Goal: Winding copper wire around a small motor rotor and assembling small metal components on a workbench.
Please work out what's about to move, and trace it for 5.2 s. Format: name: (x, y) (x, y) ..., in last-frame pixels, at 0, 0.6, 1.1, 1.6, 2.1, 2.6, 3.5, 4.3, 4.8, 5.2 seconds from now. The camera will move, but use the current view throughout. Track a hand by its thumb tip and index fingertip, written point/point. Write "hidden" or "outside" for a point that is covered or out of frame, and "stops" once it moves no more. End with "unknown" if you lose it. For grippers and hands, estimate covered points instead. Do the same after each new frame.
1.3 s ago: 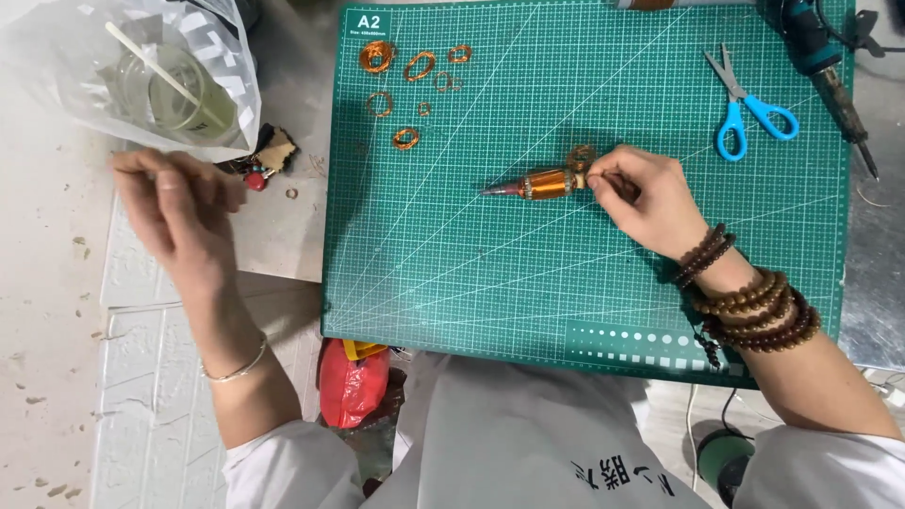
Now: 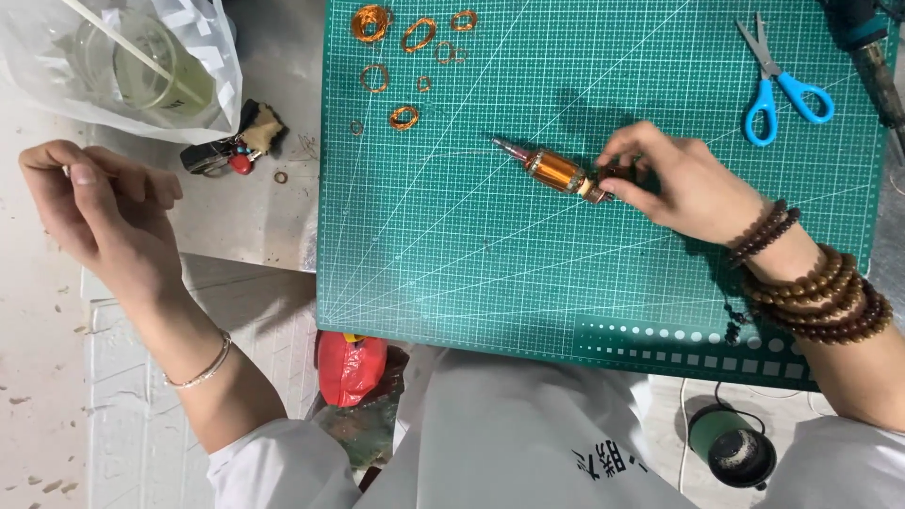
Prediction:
copper-wound motor rotor: (554, 170) (555, 168) (555, 168) (583, 175) (593, 176) (588, 172) (588, 194) stops
tangled copper wire bundle: (612, 174) (615, 176) (621, 192) (658, 196) (656, 203) (660, 199) hidden (663, 168) hidden hidden
left hand: (80, 161)/(94, 170) (101, 149)/(116, 162) (102, 141)/(116, 155) (313, 144)/(307, 137) (582, 211)/(605, 195) (551, 136)/(560, 129) (535, 191)/(512, 187) (532, 176)/(556, 153) (543, 181)/(542, 192) (546, 193)/(540, 199)
right hand: (606, 192)/(606, 156) (617, 187)/(613, 162) (627, 207)/(617, 203) (666, 206)/(652, 216) (660, 224)/(647, 220) (656, 215)/(648, 233) (664, 206)/(682, 221) (663, 179)/(651, 218) (637, 181)/(662, 198) (639, 185)/(661, 211)

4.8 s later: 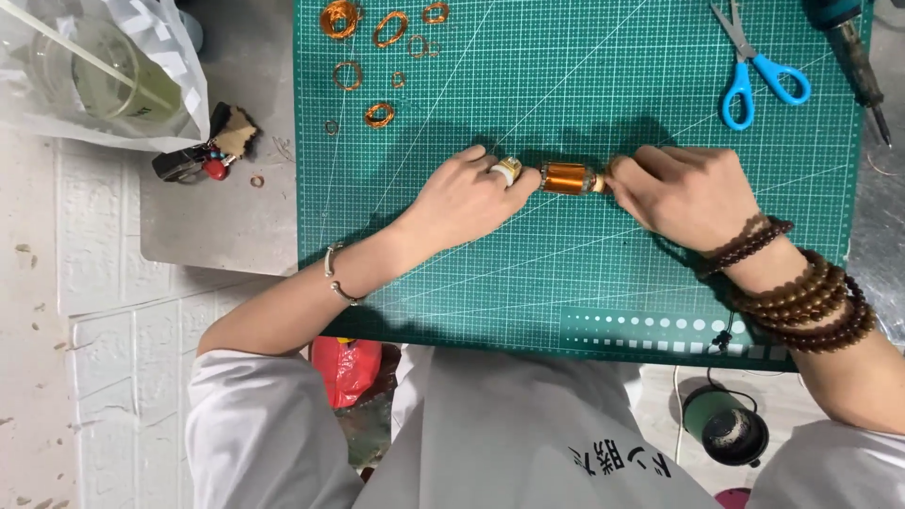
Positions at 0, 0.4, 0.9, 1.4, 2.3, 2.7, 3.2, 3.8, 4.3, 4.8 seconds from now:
left hand: (516, 174)/(515, 185) (520, 186)/(514, 192) (522, 186)/(514, 197) (518, 181)/(504, 197) (427, 171)/(436, 182) (287, 160)/(292, 183) (317, 221)/(325, 218) (311, 221)/(321, 216) (317, 172)/(329, 136) (518, 162)/(525, 158)
right hand: (610, 170)/(635, 186) (614, 174)/(635, 199) (603, 181)/(631, 199) (608, 180)/(635, 201) (689, 175)/(704, 202) (705, 145)/(703, 146) (709, 171)/(693, 164) (674, 166)/(714, 140) (667, 146)/(672, 112) (548, 171)/(546, 160)

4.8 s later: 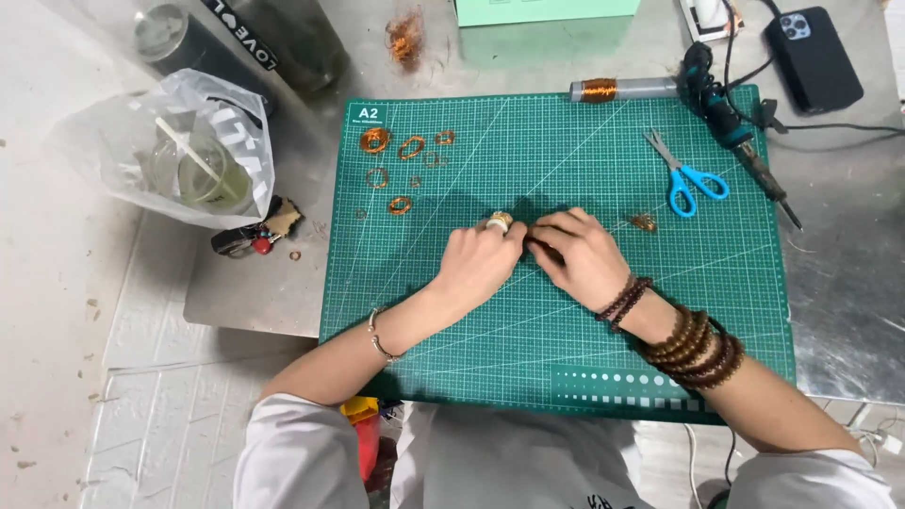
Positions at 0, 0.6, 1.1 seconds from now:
left hand: (507, 238)/(512, 235) (358, 236)/(355, 234) (157, 239)/(157, 245)

